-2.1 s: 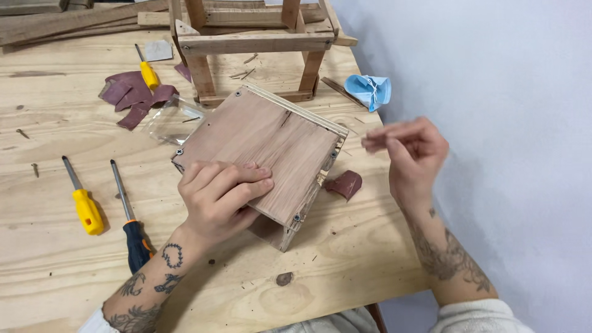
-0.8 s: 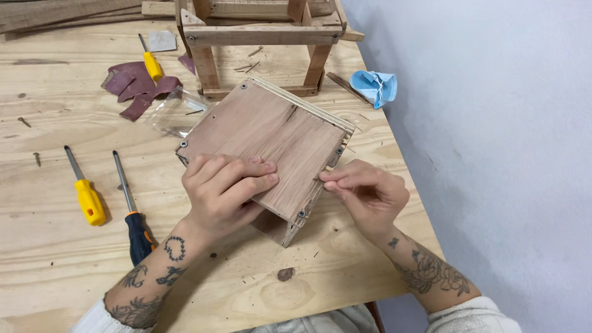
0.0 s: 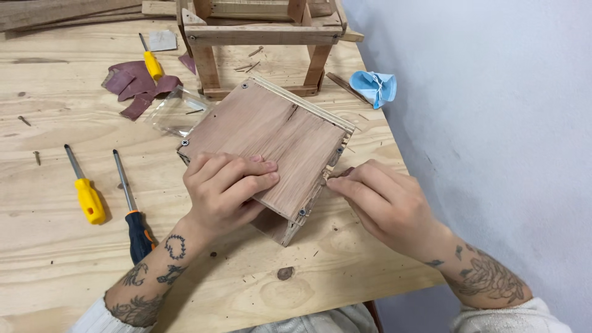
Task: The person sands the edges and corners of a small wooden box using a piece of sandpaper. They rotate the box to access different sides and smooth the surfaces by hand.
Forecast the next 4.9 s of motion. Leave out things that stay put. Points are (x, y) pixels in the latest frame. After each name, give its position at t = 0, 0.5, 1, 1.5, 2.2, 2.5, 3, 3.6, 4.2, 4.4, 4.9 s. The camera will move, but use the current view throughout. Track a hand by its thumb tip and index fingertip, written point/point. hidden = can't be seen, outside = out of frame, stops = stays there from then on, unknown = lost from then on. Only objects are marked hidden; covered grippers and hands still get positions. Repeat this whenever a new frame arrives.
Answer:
small maroon sandpaper piece: (346, 172) (346, 172) (346, 172) (346, 172) (346, 172) (346, 172) (346, 172) (337, 187) (342, 179) (361, 217) hidden
thin dark bent nail: hidden hidden hidden hidden hidden (342, 164) (364, 137) (351, 147) stops
left hand: (266, 177)/(274, 177) (280, 181)/(272, 182) (279, 180)/(271, 181) (278, 179)/(271, 181) (277, 177)/(272, 182) (281, 185)/(273, 182) (205, 305)/(245, 281) (251, 210)/(238, 190) (289, 233)/(299, 183) (293, 225)/(296, 182) (291, 225)/(294, 183)
right hand: (346, 188)/(332, 183) (339, 183)/(329, 182) (332, 181)/(320, 178) (341, 179)/(327, 178) (327, 197)/(312, 195) (351, 163)/(344, 159) (369, 137)/(365, 138) (338, 198)/(351, 172) (361, 177)/(373, 180) (386, 191)/(402, 202) (329, 206)/(318, 196)

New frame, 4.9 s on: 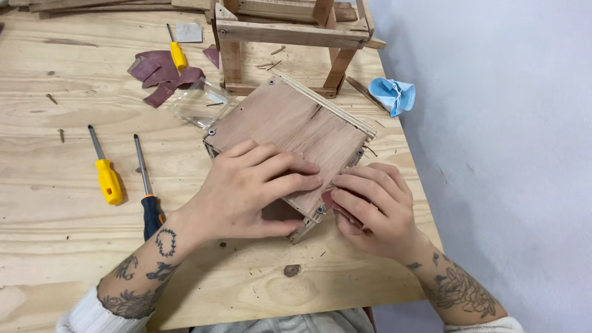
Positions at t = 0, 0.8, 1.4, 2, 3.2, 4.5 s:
small maroon sandpaper piece: (337, 204) (347, 217) (353, 211) (356, 201) (347, 219) (361, 201)
left hand: (308, 222)/(313, 182) (306, 221)/(315, 183) (307, 221)/(314, 185) (294, 198)/(318, 182) (299, 176)/(321, 180) (299, 180)/(322, 179)
right hand: (346, 207)/(335, 196) (347, 197)/(340, 185) (343, 196)/(337, 184) (344, 208)/(341, 176) (347, 213)/(339, 187) (342, 196)/(341, 177)

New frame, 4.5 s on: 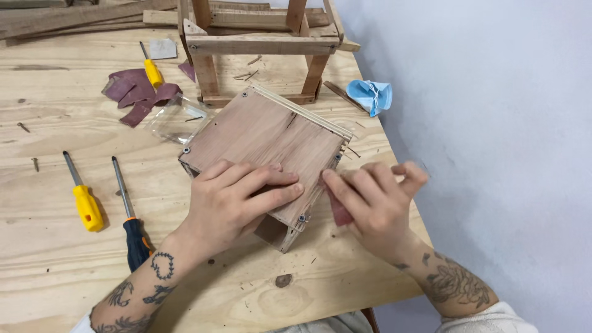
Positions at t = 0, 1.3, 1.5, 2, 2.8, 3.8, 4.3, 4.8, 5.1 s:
small maroon sandpaper piece: (338, 206) (351, 195) (383, 170) (374, 173) (373, 175) (356, 170) (364, 173) (368, 189) (376, 159)
left hand: (277, 190)/(301, 187) (283, 195)/(303, 188) (286, 196)/(303, 186) (287, 197)/(303, 186) (286, 201)/(303, 186) (286, 202)/(302, 187) (284, 203)/(302, 187) (280, 200)/(301, 186) (277, 190)/(301, 187)
right hand: (322, 202)/(319, 183) (343, 191)/(331, 178) (382, 168)/(369, 165) (373, 185)/(367, 181) (360, 185)/(374, 193) (343, 165)/(343, 165) (344, 165)/(345, 164) (340, 167)/(338, 164) (367, 171)/(361, 152)

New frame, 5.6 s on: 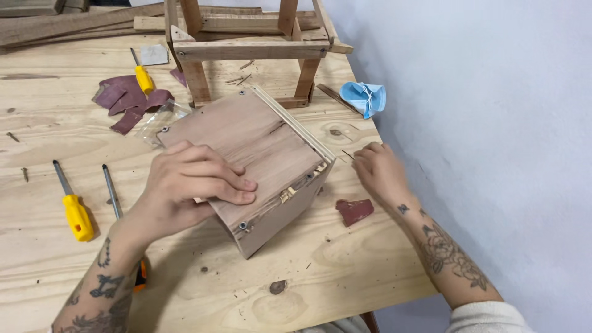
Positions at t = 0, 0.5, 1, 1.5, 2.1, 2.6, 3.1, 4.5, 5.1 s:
small plywood box: (248, 165) (241, 173) (250, 176) (252, 180) (250, 181) (233, 206) stops
thin dark bent nail: (348, 154) (348, 147) (339, 227) hidden hidden (310, 208) (305, 209) (308, 215) (314, 202)
left hand: (238, 199)/(252, 197) (221, 214)/(222, 216) (184, 258)/(233, 211) (278, 188)/(294, 128) (281, 187)/(293, 127) (281, 200)/(263, 141) (278, 195)/(261, 139) stops
right hand: (354, 161)/(354, 157) (353, 153)/(356, 156) (351, 221)/(341, 217) (324, 207)/(318, 201) (320, 212)/(314, 204) (330, 215)/(326, 212) (322, 220)/(322, 214) (327, 216)/(322, 209) (339, 204)/(328, 196)

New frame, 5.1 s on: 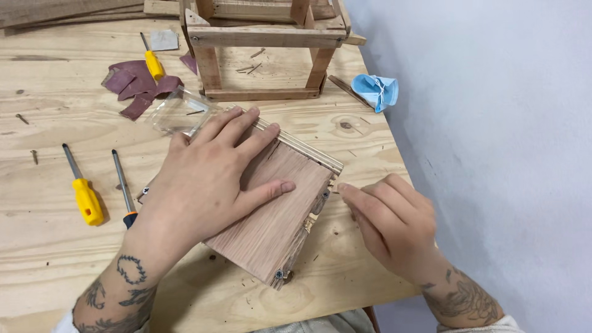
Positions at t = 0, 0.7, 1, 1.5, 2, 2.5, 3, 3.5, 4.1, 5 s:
small plywood box: (245, 195) (245, 195) (245, 195) (245, 195) (245, 195) (245, 195) (248, 190) (248, 182) (248, 190) (247, 191)
small maroon sandpaper piece: (355, 194) (355, 194) (355, 194) (355, 194) (355, 194) (355, 194) (371, 198) (387, 198) hidden hidden
thin dark bent nail: (335, 192) (331, 196) (340, 192) (352, 187) (364, 182) (370, 166) stops
left hand: (292, 187)/(274, 129) (291, 185)/(275, 131) (291, 187)/(275, 130) (290, 186)/(274, 130) (291, 186)/(274, 130) (290, 185)/(273, 130) (288, 181)/(278, 129) (290, 174)/(289, 126) (290, 171)/(282, 119) (289, 171)/(279, 122)
right hand: (355, 197)/(343, 188) (354, 208)/(343, 196) (347, 209)/(336, 200) (347, 212)/(335, 200) (373, 193)/(369, 189) (375, 167)/(375, 167) (360, 216)/(352, 198) (369, 198)/(375, 200) (363, 227)/(371, 214) (324, 217)/(311, 205)

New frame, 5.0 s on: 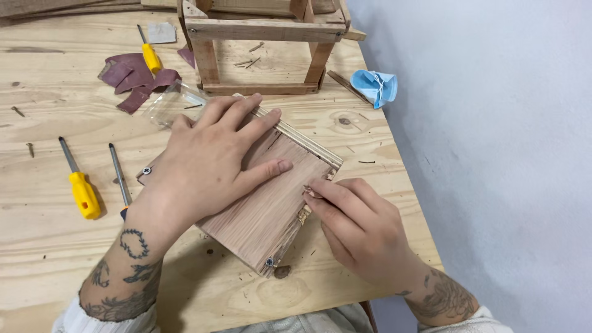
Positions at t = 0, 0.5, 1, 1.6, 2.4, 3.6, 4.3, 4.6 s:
small plywood box: (244, 183) (244, 183) (244, 183) (244, 183) (244, 183) (244, 183) (249, 167) (239, 164)
small maroon sandpaper piece: (312, 192) (318, 193) (343, 196) (331, 193) (314, 210) (358, 184) (369, 186) (369, 186)
left hand: (288, 163)/(278, 114) (290, 164)/(278, 113) (290, 164)/(278, 113) (291, 165)/(280, 112) (290, 166)/(279, 113) (295, 232)/(310, 193) (258, 242)/(273, 235) (236, 239)/(244, 226)
right hand: (322, 209)/(309, 197) (334, 208)/(318, 197) (356, 207)/(338, 201) (328, 206)/(323, 199) (322, 223)/(308, 213) (362, 198)/(356, 180) (366, 165)/(362, 158) (367, 166)/(364, 157)

